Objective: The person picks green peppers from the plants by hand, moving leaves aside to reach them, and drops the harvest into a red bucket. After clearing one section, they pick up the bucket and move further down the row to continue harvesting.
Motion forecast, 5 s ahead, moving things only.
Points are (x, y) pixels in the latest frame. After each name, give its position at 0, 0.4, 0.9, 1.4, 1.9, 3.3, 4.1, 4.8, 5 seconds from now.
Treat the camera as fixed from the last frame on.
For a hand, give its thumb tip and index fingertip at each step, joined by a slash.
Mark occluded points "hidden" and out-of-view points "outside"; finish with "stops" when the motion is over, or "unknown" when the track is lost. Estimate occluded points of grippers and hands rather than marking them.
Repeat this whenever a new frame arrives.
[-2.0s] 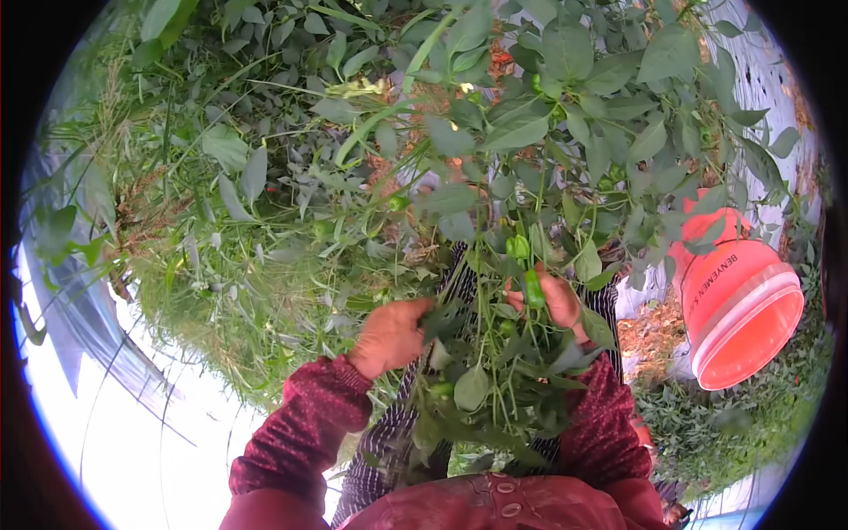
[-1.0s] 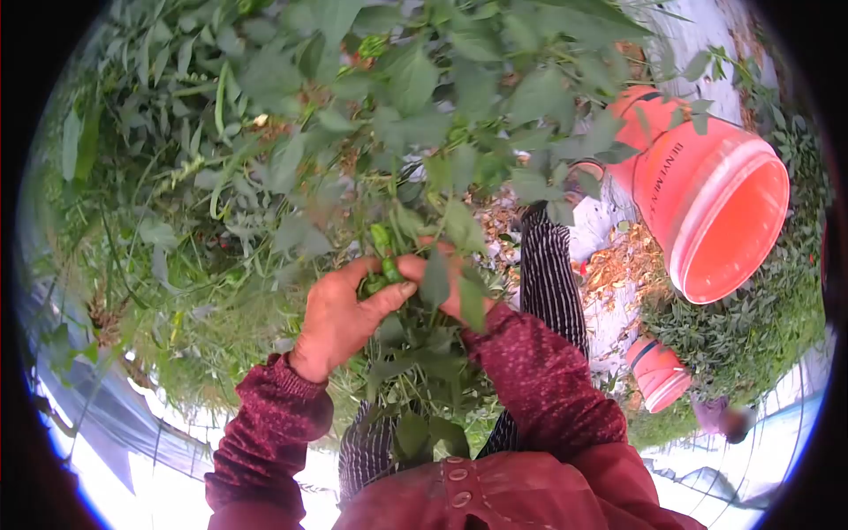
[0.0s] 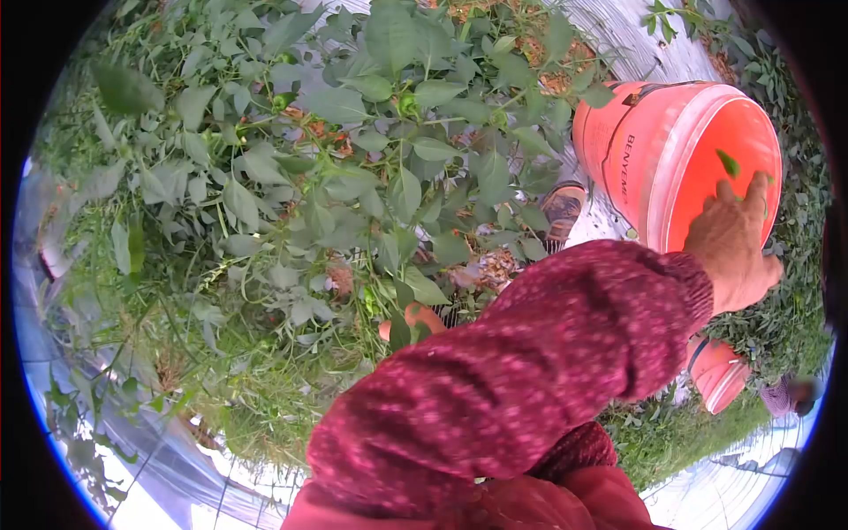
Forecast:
leafy pepper plant: (398, 291) (394, 289) (388, 296) (397, 292) (392, 288) (373, 296) (358, 296) stops
left hand: (761, 250)/(741, 197) (724, 260)/(729, 212) (355, 254)/(359, 243) (410, 237)/(411, 216) (340, 267)/(353, 227) (355, 299)/(368, 277) (343, 303)/(347, 290) (343, 319)/(351, 299) (343, 319)/(353, 294)
right hand: (439, 356)/(429, 347) (477, 369)/(468, 349) (403, 320)/(399, 323) (405, 330)/(400, 323) (384, 344)/(389, 320) (393, 291)/(383, 272) (375, 287)/(371, 270) (364, 282)/(367, 262) (357, 277)/(365, 254)

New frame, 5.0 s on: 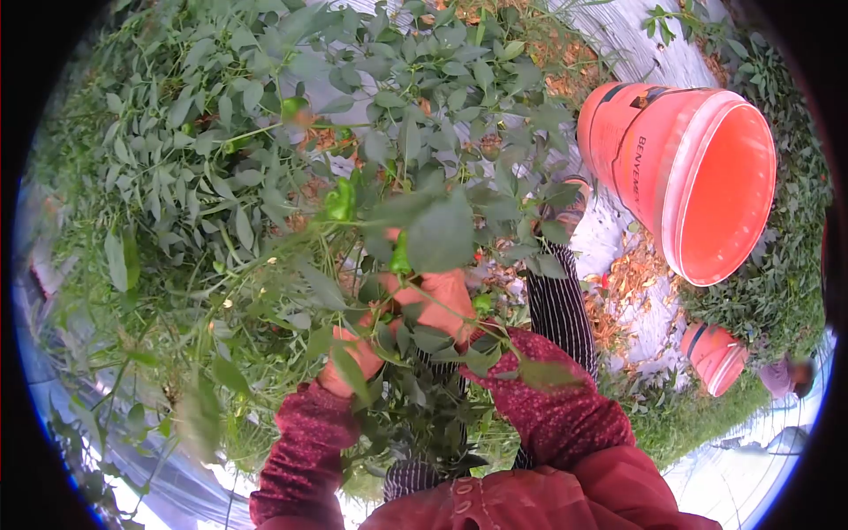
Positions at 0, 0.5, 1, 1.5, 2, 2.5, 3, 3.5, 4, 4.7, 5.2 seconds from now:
leafy pepper plant: (391, 298) (380, 324) (369, 333) (384, 323) (388, 323) (383, 318) (387, 316) (395, 311) (399, 309) (402, 285) (434, 361)
handful of green peppers: hidden hidden (320, 392) (350, 316) (348, 346) (343, 343) (339, 341) hidden hidden hidden (597, 223)
left hand: (371, 328)/(378, 300) (358, 374)/(354, 348) (341, 392)/(347, 377) (373, 313)/(364, 297) (377, 335)/(369, 324) (374, 333)/(371, 324) (372, 333)/(364, 325) (324, 251)/(341, 245) (355, 237)/(371, 227) (367, 311)/(354, 286) (614, 238)/(603, 202)
right hand: (390, 283)/(395, 259) (389, 328)/(380, 309) (388, 332)/(380, 314) (397, 329)/(381, 311) (394, 325)/(383, 307) (382, 330)/(372, 296) (398, 314)/(390, 303) (398, 323)/(387, 303) (394, 321)/(384, 296) (398, 317)/(392, 285) (408, 323)/(400, 313)

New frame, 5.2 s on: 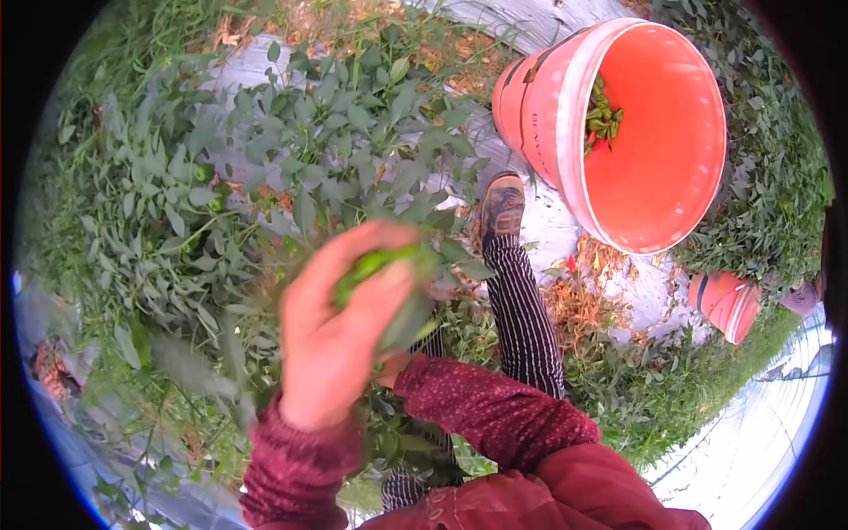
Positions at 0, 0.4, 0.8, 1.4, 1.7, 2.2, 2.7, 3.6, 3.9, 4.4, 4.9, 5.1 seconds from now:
leafy pepper plant: (384, 384) (317, 318) (335, 345) (350, 335) (352, 333) (361, 340) (356, 343) (379, 344) (370, 343) (360, 349) (357, 348) (353, 344)
handful of green peppers: (375, 268) (646, 118) hidden hidden hidden hidden hidden hidden hidden hidden hidden hidden
left hand: (395, 277)/(391, 240) (649, 219)/(637, 135) (256, 257)/(261, 246) (322, 276)/(316, 256) (316, 287)/(308, 277) (305, 313)/(299, 314) (241, 306)/(245, 293) (308, 324)/(312, 306) (318, 324)/(321, 297) (300, 358)/(293, 345) (286, 338)/(284, 312) (304, 343)/(308, 319)
right hand: (353, 355)/(345, 348) (351, 358)/(349, 353) (367, 360)/(369, 356) (375, 360)/(373, 355) (377, 364)/(374, 357) (379, 377)/(376, 369) (392, 364)/(398, 362) (401, 353)/(398, 347) (387, 364)/(384, 352) (386, 358)/(391, 359) (381, 364)/(392, 363) (379, 363)/(390, 361)

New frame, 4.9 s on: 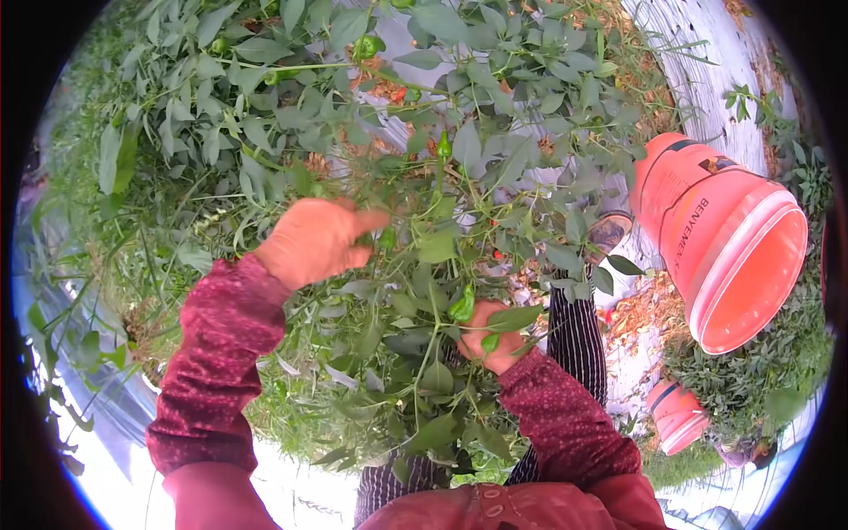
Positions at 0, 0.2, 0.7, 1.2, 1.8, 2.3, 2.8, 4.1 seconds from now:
leafy pepper plant: (437, 305) (438, 298) (427, 311) (459, 284) (434, 261) (410, 262) (437, 320) (447, 283)
handful of green peppers: hidden hidden hidden (472, 309) (657, 375) hidden hidden hidden
left hand: (366, 253)/(378, 217) (371, 267)/(389, 240) (354, 346)/(352, 316) (488, 340)/(481, 321) (663, 412)/(678, 372) (696, 292)/(705, 274) (423, 316)/(423, 267) (446, 151)/(438, 142)
right hand: (462, 337)/(471, 340) (463, 335)/(474, 338) (452, 340)/(459, 340) (449, 331)/(452, 332) (438, 342)/(441, 323) (441, 338)/(443, 327) (467, 341)/(471, 337) (439, 333)/(426, 311)

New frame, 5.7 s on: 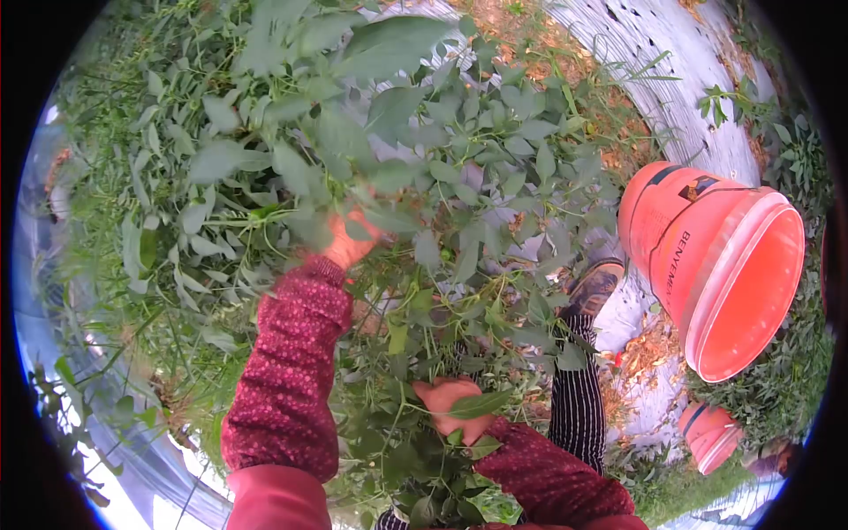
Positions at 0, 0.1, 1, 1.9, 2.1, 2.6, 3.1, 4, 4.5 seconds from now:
leafy pepper plant: (411, 351) (407, 348) (391, 337) (391, 343) (404, 345) (404, 362) (410, 377) (436, 355) (413, 441)
handful of green peppers: hidden hidden hidden (374, 184) (374, 229) (390, 277) (410, 358) (410, 417) (685, 349)
left hand: (371, 212)/(372, 195) (354, 205)/(369, 202) (278, 135)/(281, 135) (390, 231)/(378, 213) (435, 232)/(390, 237) (403, 330)/(379, 297) (412, 387)/(400, 351) (401, 449)/(430, 434) (699, 369)/(699, 337)
right hand: (427, 404)/(424, 392) (426, 404)/(424, 391) (422, 389)/(420, 380) (424, 391)/(419, 381) (422, 389)/(417, 381) (425, 399)/(423, 380) (404, 397)/(400, 365) (398, 403)/(381, 379) (402, 408)/(389, 386)

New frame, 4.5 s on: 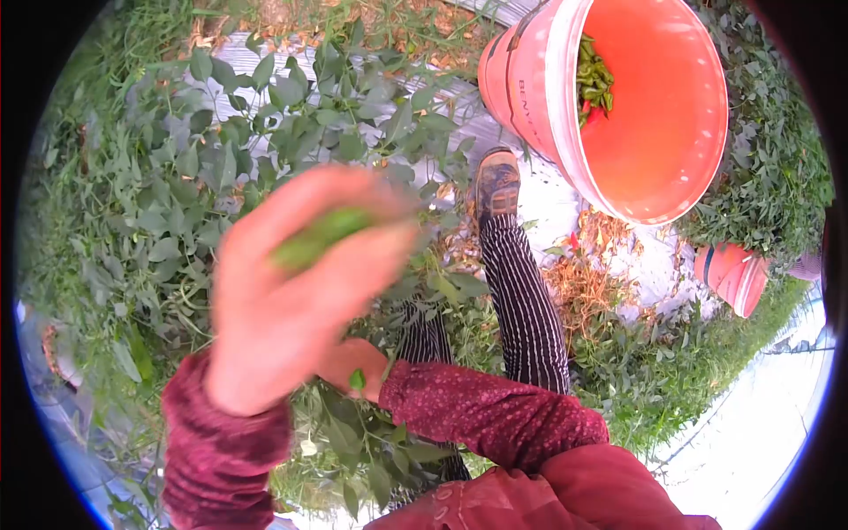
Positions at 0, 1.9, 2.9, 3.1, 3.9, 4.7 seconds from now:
leafy pepper plant: (351, 404) (290, 303) (302, 328) (310, 331) (322, 322) (303, 325)
left hand: (402, 243)/(396, 202) (285, 346)/(291, 329) (317, 357)/(317, 344) (328, 370)/(322, 348) (342, 382)/(331, 342) (332, 385)/(327, 353)
right hand: (327, 378)/(309, 364) (397, 336)/(384, 333) (358, 394)/(372, 378) (389, 441)/(398, 431) (438, 403)/(430, 408) (435, 343)/(433, 332)

